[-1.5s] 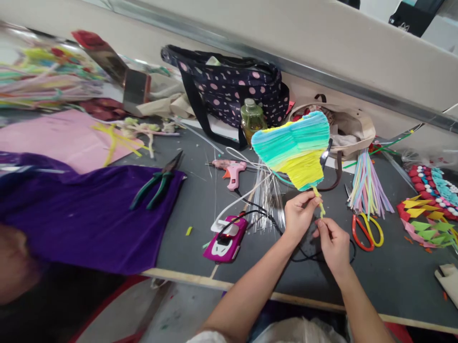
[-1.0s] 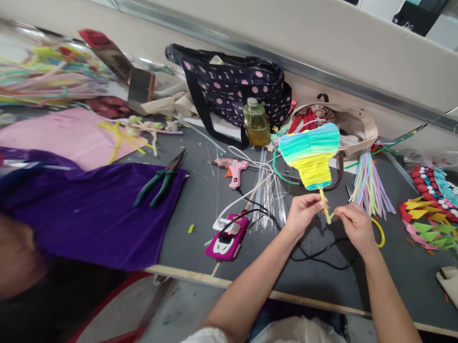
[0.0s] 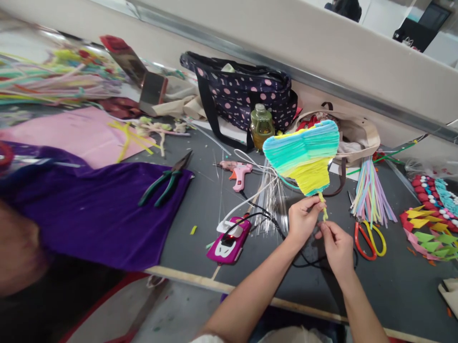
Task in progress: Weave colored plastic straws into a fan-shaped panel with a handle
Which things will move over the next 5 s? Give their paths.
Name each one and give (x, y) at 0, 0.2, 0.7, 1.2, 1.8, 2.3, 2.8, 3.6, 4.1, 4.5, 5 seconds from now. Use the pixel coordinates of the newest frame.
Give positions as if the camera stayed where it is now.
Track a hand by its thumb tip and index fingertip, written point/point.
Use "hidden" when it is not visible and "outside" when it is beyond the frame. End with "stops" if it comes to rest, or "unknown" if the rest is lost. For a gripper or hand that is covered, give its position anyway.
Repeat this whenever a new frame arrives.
blue, green and yellow woven fan with yellow handle: (306, 158) (315, 159) (313, 164) (296, 162) (308, 158) (309, 164) (296, 159) (313, 161) (308, 162) (296, 159) (307, 160)
right hand: (324, 226)/(317, 227) (336, 224)/(328, 226) (334, 215)/(328, 217) (320, 219)/(319, 220) (335, 222)/(330, 222) (334, 214)/(331, 216) (318, 220)/(318, 216) (340, 216)/(335, 217) (325, 215)/(323, 217) (319, 217)/(319, 217) (333, 217)/(330, 218)

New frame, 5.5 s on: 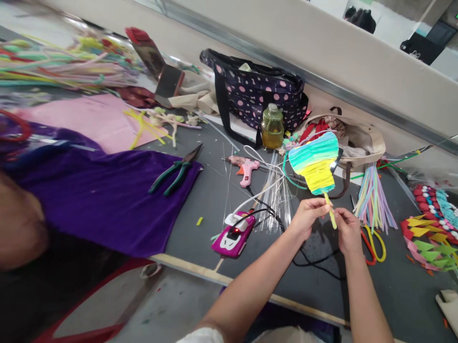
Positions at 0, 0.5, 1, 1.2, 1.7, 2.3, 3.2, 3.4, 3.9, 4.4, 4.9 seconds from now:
blue, green and yellow woven fan with yellow handle: (316, 164) (307, 160) (306, 162) (315, 164) (340, 174) (357, 163) (391, 171) (391, 167) (382, 168) (374, 166) (343, 149)
left hand: (334, 208)/(332, 206) (331, 204)/(330, 204) (329, 201)/(328, 202) (333, 205)/(332, 204) (340, 213)/(337, 205) (353, 218)/(347, 214) (352, 231)/(350, 224) (353, 230)/(349, 222) (352, 220)/(347, 216) (347, 224)/(344, 220) (343, 217)/(337, 212)
right hand: (333, 213)/(331, 215) (322, 218)/(318, 219) (337, 221)/(337, 218) (333, 219)/(331, 220) (336, 217)/(334, 220) (347, 220)/(341, 220) (362, 205)/(355, 204) (363, 204)/(358, 203) (355, 195)/(351, 196) (351, 197)/(348, 197) (345, 213)/(344, 210)

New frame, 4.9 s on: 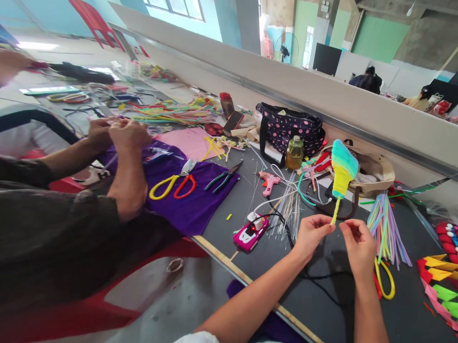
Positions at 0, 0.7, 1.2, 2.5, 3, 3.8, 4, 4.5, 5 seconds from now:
blue, green and yellow woven fan with yellow handle: (343, 170) (329, 168) (333, 176) (338, 179) (316, 177) (314, 185) (314, 184) (329, 185) (333, 188)
left hand: (339, 227)/(336, 224) (336, 227)/(333, 224) (338, 232)/(337, 230) (340, 235)/(337, 234) (339, 235)/(336, 233) (335, 223)/(332, 225) (335, 225)/(332, 227) stops
right hand: (341, 224)/(343, 224) (334, 231)/(331, 231) (340, 230)/(339, 233) (347, 234)/(344, 233) (337, 236)/(336, 234) (338, 242)/(335, 237) (338, 240)/(335, 235) (331, 241)/(330, 242) (330, 242)/(329, 239)

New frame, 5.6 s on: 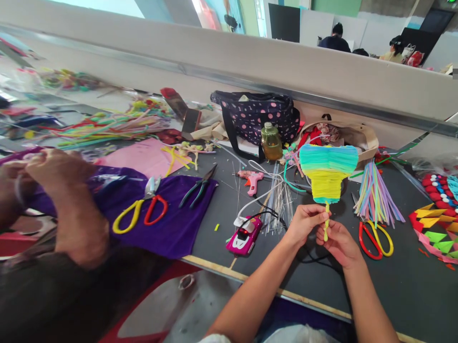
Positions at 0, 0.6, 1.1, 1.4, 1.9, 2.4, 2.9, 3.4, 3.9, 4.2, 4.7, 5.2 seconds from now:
blue, green and yellow woven fan with yellow handle: (327, 173) (305, 172) (311, 170) (323, 173) (330, 178) (316, 177) (322, 179) (324, 178) (311, 176) (311, 178) (333, 186) (338, 184)
left hand: (331, 215)/(329, 215) (324, 209)/(322, 209) (328, 213)/(326, 212) (330, 218)/(329, 216) (331, 220)/(330, 220) (326, 211)/(326, 211) (326, 212)/(323, 206) (323, 205)/(322, 205) (314, 201)/(314, 200) (314, 201)/(314, 201) (324, 211)/(328, 213) (331, 227)/(332, 219)
right hand: (325, 228)/(322, 229) (325, 225)/(324, 227) (326, 224)/(326, 228) (327, 230)/(326, 233) (328, 232)/(324, 234) (323, 231)/(322, 229) (319, 230)/(319, 229) (314, 233)/(314, 232) (320, 234)/(318, 229) (332, 225)/(330, 221) (335, 204)/(336, 203) (340, 202)/(340, 201)

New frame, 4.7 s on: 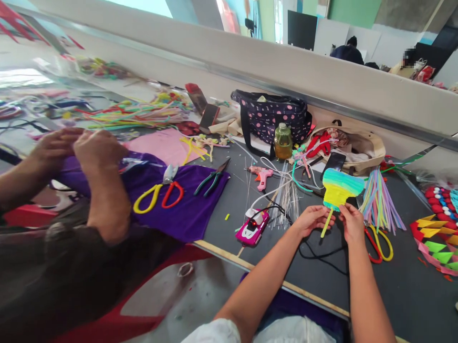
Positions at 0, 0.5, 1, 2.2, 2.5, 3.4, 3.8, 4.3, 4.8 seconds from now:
blue, green and yellow woven fan with yellow handle: (339, 189) (344, 187) (336, 185) (335, 184) (334, 183) (332, 186) (333, 173) (346, 164) (354, 163)
single yellow pipe cleaner strand: hidden hidden hidden hidden (384, 201) (382, 223) (381, 240) (341, 224) (343, 220)
left hand: (329, 211)/(332, 213) (335, 226)/(335, 220) (334, 221)/(332, 211) (334, 221)/(331, 212) (334, 221)/(331, 212) (333, 224)/(332, 209) (335, 216)/(334, 200) (337, 212)/(341, 205) (341, 211)/(343, 206)
right hand: (340, 206)/(340, 205) (344, 205)/(344, 204) (347, 206)/(345, 204) (383, 216)/(382, 213) (392, 220)/(389, 218) unknown

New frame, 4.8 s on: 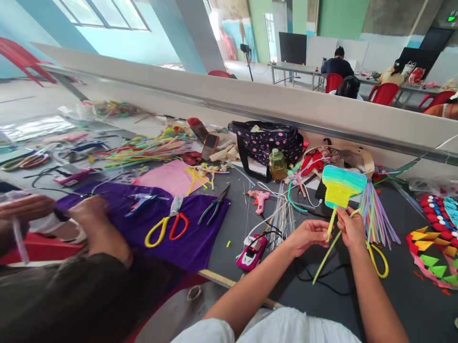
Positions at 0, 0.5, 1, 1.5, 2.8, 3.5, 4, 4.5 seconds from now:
blue, green and yellow woven fan with yellow handle: (341, 187) (335, 188) (328, 180) (328, 174) (341, 179) (339, 177) (331, 172) (330, 173)
single yellow pipe cleaner strand: (333, 244) (331, 246) (361, 234) (367, 233) (364, 233) (362, 234) (356, 226) (356, 226)
left hand: (330, 237)/(333, 229) (329, 224)/(331, 218) (329, 211)/(327, 204) (331, 208)/(330, 199) (329, 210)/(328, 203) (327, 208)/(327, 202) (323, 204)/(323, 198) (323, 202)/(323, 197)
right hand: (337, 208)/(340, 213) (333, 211)/(334, 215) (359, 210)/(357, 196) (339, 208)/(334, 209) (334, 208)/(331, 212) (333, 208)/(330, 213) (329, 202)/(327, 206) (328, 200)/(327, 204)

